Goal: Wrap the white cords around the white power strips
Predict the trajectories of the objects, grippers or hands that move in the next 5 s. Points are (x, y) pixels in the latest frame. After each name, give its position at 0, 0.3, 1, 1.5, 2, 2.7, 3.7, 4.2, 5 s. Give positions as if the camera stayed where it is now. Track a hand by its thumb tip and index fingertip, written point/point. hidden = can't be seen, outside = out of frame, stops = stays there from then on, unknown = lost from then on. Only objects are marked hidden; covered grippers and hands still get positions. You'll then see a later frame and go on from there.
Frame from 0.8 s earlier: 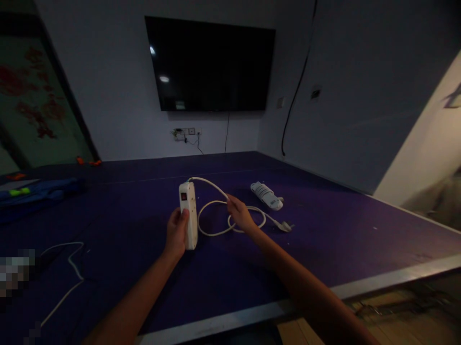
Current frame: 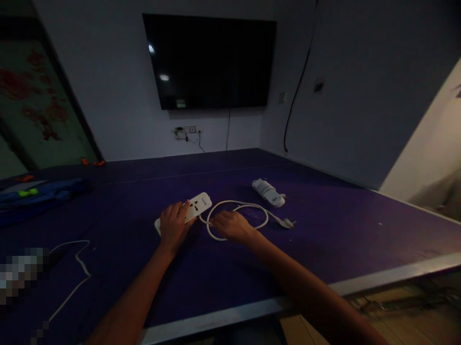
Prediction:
white power strip with cord: (184, 214) (195, 217) (217, 222) (189, 203) (177, 201) (183, 213) (204, 226) (219, 231) (202, 208)
left hand: (196, 217)/(189, 202) (201, 224)/(204, 210) (219, 239)/(213, 216) (194, 211)/(181, 202) (183, 206)/(169, 201) (195, 214)/(186, 201) (210, 238)/(215, 217) (225, 247)/(222, 217) (206, 217)/(195, 202)
right hand: (211, 226)/(213, 226) (216, 222)/(214, 213) (223, 207)/(222, 209) (216, 222)/(214, 215) (214, 220)/(204, 220) (217, 221)/(215, 220) (218, 216)/(228, 210) (224, 207)/(228, 215) (213, 215)/(214, 219)

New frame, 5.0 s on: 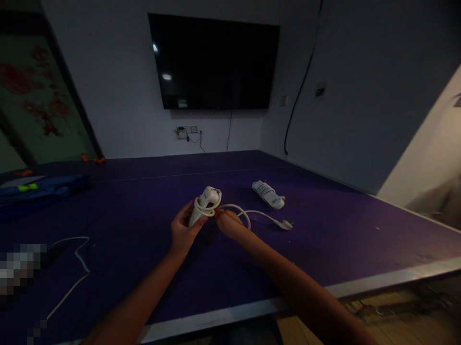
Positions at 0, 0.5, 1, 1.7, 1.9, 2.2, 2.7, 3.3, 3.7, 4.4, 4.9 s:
white power strip with cord: (202, 208) (189, 203) (188, 208) (189, 214) (188, 214) (180, 211) (162, 197) (208, 239) (208, 237) (184, 216) (208, 231)
left hand: (207, 217)/(195, 201) (194, 208)/(185, 201) (198, 211)/(185, 200) (204, 222)/(194, 203) (203, 220)/(194, 200) (193, 216)/(184, 199) (170, 201)/(156, 193) (209, 248)/(221, 236) (207, 245)/(218, 232) unknown
right hand: (212, 215)/(213, 219) (209, 219)/(212, 222) (211, 224)/(211, 222) (213, 222)/(211, 220) (212, 222)/(210, 220) (217, 213)/(219, 197) (260, 181)/(259, 187) (276, 181)/(276, 175) (250, 203)/(248, 205) (213, 242)/(203, 228) (239, 193)/(233, 193)

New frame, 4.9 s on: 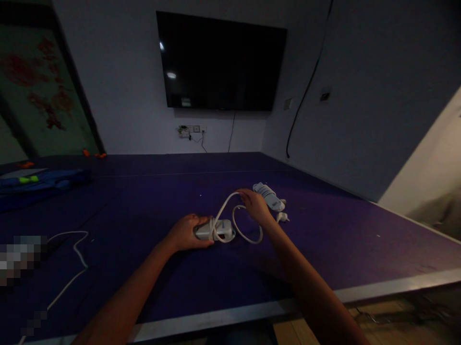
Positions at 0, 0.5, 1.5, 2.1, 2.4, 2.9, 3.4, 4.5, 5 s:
white power strip with cord: (208, 231) (217, 235) (190, 203) (197, 215) (198, 214) (202, 209) (203, 207) (201, 213) (180, 203)
left hand: (211, 244)/(213, 220) (218, 256)/(215, 221) (197, 208)/(182, 201) (208, 220)/(196, 203) (206, 220)/(199, 202) (203, 217)/(197, 200) (205, 218)/(198, 197) (209, 223)/(205, 201) (191, 210)/(180, 192)
right hand: (240, 194)/(234, 194) (232, 203)/(227, 201) (213, 221)/(212, 220) (214, 230)/(210, 230) (215, 228)/(213, 228) (218, 225)/(214, 224) (216, 223)/(215, 226) (214, 227)/(213, 230) (213, 224)/(211, 218)

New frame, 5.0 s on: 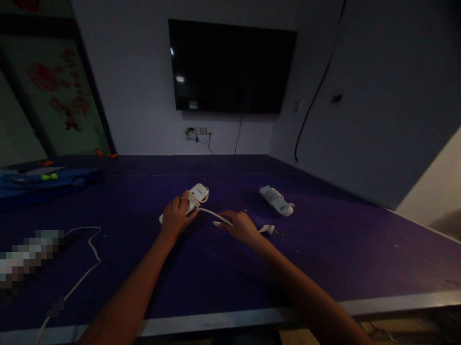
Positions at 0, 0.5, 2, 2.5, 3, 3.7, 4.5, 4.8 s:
white power strip with cord: (187, 203) (206, 221) (217, 224) (220, 221) (218, 220) (199, 204) (202, 207) (205, 208)
left hand: (198, 210)/(188, 193) (211, 235)/(211, 210) (215, 234)/(219, 210) (219, 239)/(213, 202) (220, 237)/(215, 209) (206, 213)/(194, 200) (207, 214)/(195, 198) (209, 214)/(198, 199)
right hand: (220, 225)/(217, 219) (234, 207)/(242, 209) (231, 218)/(235, 223) unknown

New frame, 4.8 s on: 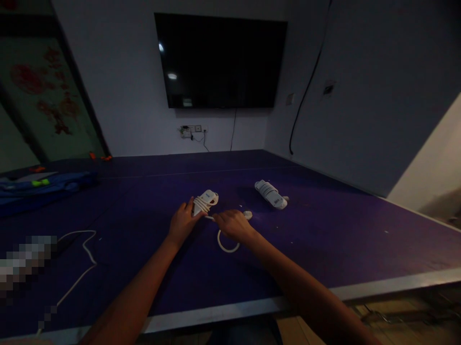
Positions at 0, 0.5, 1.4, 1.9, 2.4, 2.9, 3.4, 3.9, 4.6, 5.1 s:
white power strip with cord: (200, 206) (201, 216) (177, 203) (215, 235) (229, 252) (226, 242) (218, 220) (195, 200) (206, 213) (208, 216)
left hand: (203, 212)/(193, 198) (212, 229)/(200, 205) (186, 207)/(172, 200) (216, 252)/(217, 221) (230, 279)/(235, 237) (228, 266)/(222, 228) (221, 242)/(201, 212) (201, 209)/(186, 195) (206, 213)/(197, 204) (212, 230)/(201, 205)
right hand: (217, 221)/(216, 222) (220, 221)/(216, 220) (223, 208)/(220, 214) (240, 192)/(239, 196) (230, 199)/(231, 204) (230, 198)/(230, 203) (226, 206)/(226, 212) (218, 213)/(219, 212) (215, 223)/(217, 221) (215, 228)/(217, 229)

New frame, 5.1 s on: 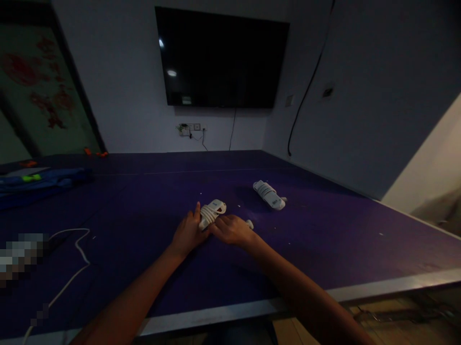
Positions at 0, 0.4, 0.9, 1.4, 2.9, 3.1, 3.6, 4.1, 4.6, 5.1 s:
white power strip with cord: (206, 216) (197, 208) (193, 208) (219, 239) (209, 212) (190, 207) (187, 208) (193, 211) stops
left hand: (210, 229)/(198, 204) (201, 219)/(188, 196) (197, 218)/(186, 197) (220, 261)/(223, 226) (216, 228)/(204, 204) (201, 209)/(194, 205) (197, 206)/(189, 205) unknown
right hand: (212, 227)/(214, 229) (217, 213)/(216, 206) (228, 202)/(226, 205) (219, 210)/(215, 207) (218, 211)/(217, 216) (214, 213)/(208, 214) (203, 232)/(199, 219) (195, 240)/(194, 225) (202, 231)/(200, 219) (202, 226)/(203, 216)

